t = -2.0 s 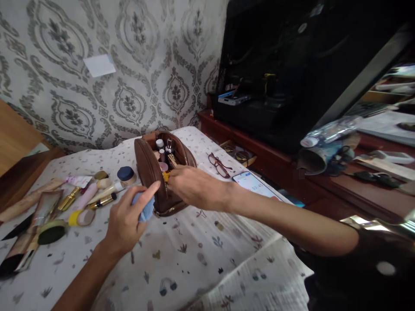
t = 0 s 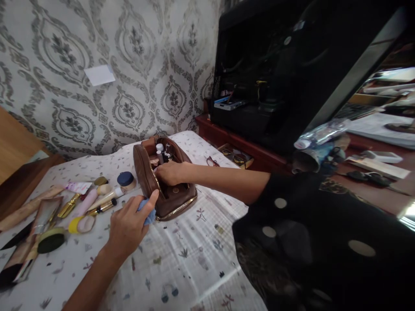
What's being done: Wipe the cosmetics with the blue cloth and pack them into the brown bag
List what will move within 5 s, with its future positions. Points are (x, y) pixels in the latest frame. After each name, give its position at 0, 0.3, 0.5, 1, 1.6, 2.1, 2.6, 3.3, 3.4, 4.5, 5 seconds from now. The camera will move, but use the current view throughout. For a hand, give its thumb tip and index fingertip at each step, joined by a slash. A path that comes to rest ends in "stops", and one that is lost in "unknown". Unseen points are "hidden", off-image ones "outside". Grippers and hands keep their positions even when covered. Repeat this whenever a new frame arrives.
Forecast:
blue cloth: (147, 212) (148, 211) (148, 211) (151, 212) (152, 213) (160, 250) (162, 247) (148, 230) (143, 226) (112, 210) (32, 224)
round pink cosmetic: hidden hidden (158, 171) (173, 191) stops
left hand: (139, 213)/(158, 188) (139, 212)/(158, 187) (138, 213)/(158, 188) (141, 217)/(163, 192) (142, 216)/(162, 194) (154, 243)/(168, 228) (156, 249)/(165, 234) (142, 233)/(149, 221) (137, 228)/(143, 217) (106, 214)/(111, 202) (41, 219)/(27, 218)
right hand: (161, 179)/(157, 180) (161, 177)/(158, 180) (163, 186)/(170, 188) (187, 214)/(172, 206) (196, 203)/(183, 201) (197, 198)/(196, 200) (195, 188)/(195, 192) unknown

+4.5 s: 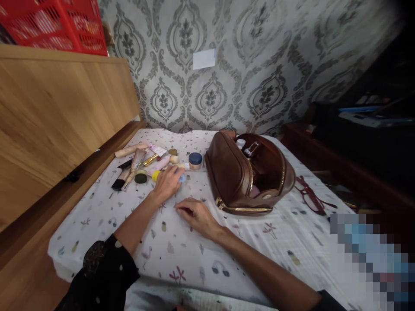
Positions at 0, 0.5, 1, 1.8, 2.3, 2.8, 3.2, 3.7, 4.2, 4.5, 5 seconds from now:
blue cloth: (182, 178) (134, 161) (134, 159) (134, 154) (139, 158) (125, 153) (171, 171) (170, 167) (169, 168) (172, 163) (173, 160)
rose-gold metallic tube: (137, 160) (140, 156) (142, 153) (147, 145) (148, 156) (138, 171) stops
left hand: (177, 179)/(182, 172) (139, 161)/(132, 156) unknown
right hand: (180, 209)/(173, 210) (179, 210)/(173, 210) (180, 209)/(173, 209) (181, 204)/(177, 203) (182, 205)/(176, 204) (181, 205)/(176, 205) (181, 205)/(177, 205) (181, 207)/(176, 204) (181, 206)/(176, 204) (181, 206)/(176, 204) (186, 197)/(184, 192)

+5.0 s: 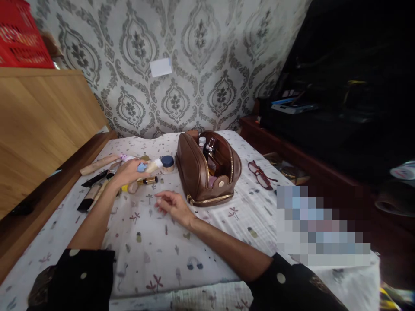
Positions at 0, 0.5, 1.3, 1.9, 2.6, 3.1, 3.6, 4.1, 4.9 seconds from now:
blue cloth: (142, 168) (143, 192) (148, 189) (134, 190) (148, 193) (145, 198) (152, 195) (148, 199) (157, 195)
cream tube with white cap: (151, 167) (157, 195) (156, 196) (150, 199) (158, 197) (159, 200) (159, 202) (158, 200) (166, 198)
left hand: (151, 175)/(148, 169) (153, 194)/(153, 187) (152, 189)/(153, 177) (141, 180)/(146, 187) (150, 192)/(154, 185) (149, 186)/(152, 190) (156, 187)/(159, 181) (152, 187)/(155, 182) (162, 197)/(156, 177)
right hand: (154, 201)/(154, 197) (163, 189)/(163, 189) (154, 203)/(158, 191) (154, 201)/(157, 188) (152, 204)/(158, 193) (160, 191)/(167, 191) (155, 208)/(159, 196) (159, 200)/(159, 192) (162, 191)/(162, 191)

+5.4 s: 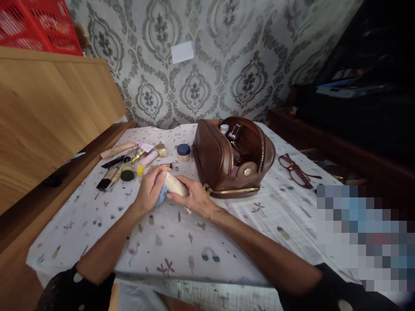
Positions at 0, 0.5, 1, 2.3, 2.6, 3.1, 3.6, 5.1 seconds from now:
blue cloth: (161, 195) (160, 196) (159, 195) (231, 207) (232, 210) (230, 210) (230, 210) (203, 183)
cream tube with white cap: (175, 186) (174, 187) (173, 196) (255, 137) (250, 152) (254, 159) (252, 157) (232, 132)
left hand: (165, 171)/(172, 173) (166, 170)/(171, 177) (164, 170)/(169, 179) (239, 200)/(248, 183) (238, 204)/(247, 185) (235, 206)/(246, 185) (234, 205)/(247, 181) (228, 152)/(230, 171)
right hand: (164, 194)/(168, 183) (167, 196)/(173, 184) (162, 197)/(171, 194) (251, 135)/(245, 120) (249, 150)/(243, 145) (254, 147)/(258, 154) (252, 150)/(247, 147) (247, 141)/(252, 119)

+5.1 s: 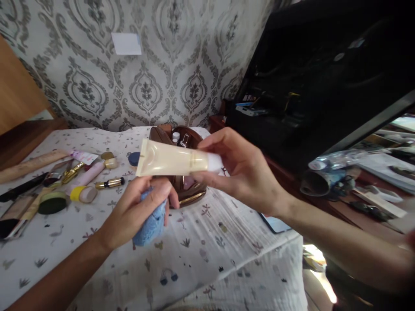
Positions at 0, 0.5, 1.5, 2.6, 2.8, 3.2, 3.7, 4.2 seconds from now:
blue cloth: (150, 220) (149, 212) (179, 211) hidden hidden hidden hidden hidden
brown leather cosmetics bag: (180, 175) (180, 175) (180, 175) (180, 175) (182, 162) (185, 159) (184, 159) (181, 158)
cream tube with white cap: (176, 160) (165, 160) (199, 159) (198, 168) (197, 166) (200, 164) hidden hidden
left hand: (173, 182)/(179, 195) (166, 173)/(172, 182) (180, 212)/(198, 203) (181, 211)/(195, 206) (188, 195)/(202, 185) (194, 188)/(202, 186) (195, 188)/(201, 187) (197, 183)/(204, 180)
right hand: (189, 173)/(193, 146) (168, 176)/(156, 140) (200, 161)/(192, 146) (203, 163)/(203, 161) (202, 163)/(202, 162) (210, 166)/(202, 167) (205, 163)/(203, 168) (204, 165)/(206, 169)

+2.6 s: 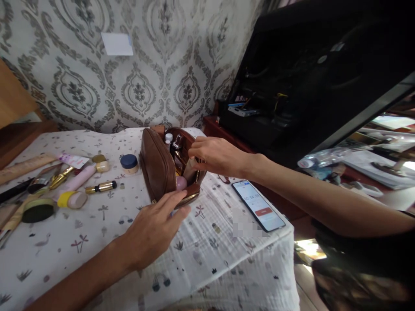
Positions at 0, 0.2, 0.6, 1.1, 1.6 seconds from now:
left hand: (173, 214)/(186, 208) (179, 197)/(193, 187) (186, 190)/(194, 187) (187, 190)/(193, 189) (189, 185)/(196, 181)
right hand: (194, 164)/(194, 163) (194, 165)/(194, 163) (202, 167)/(194, 168) (196, 164)/(194, 169) (195, 166)/(197, 171)

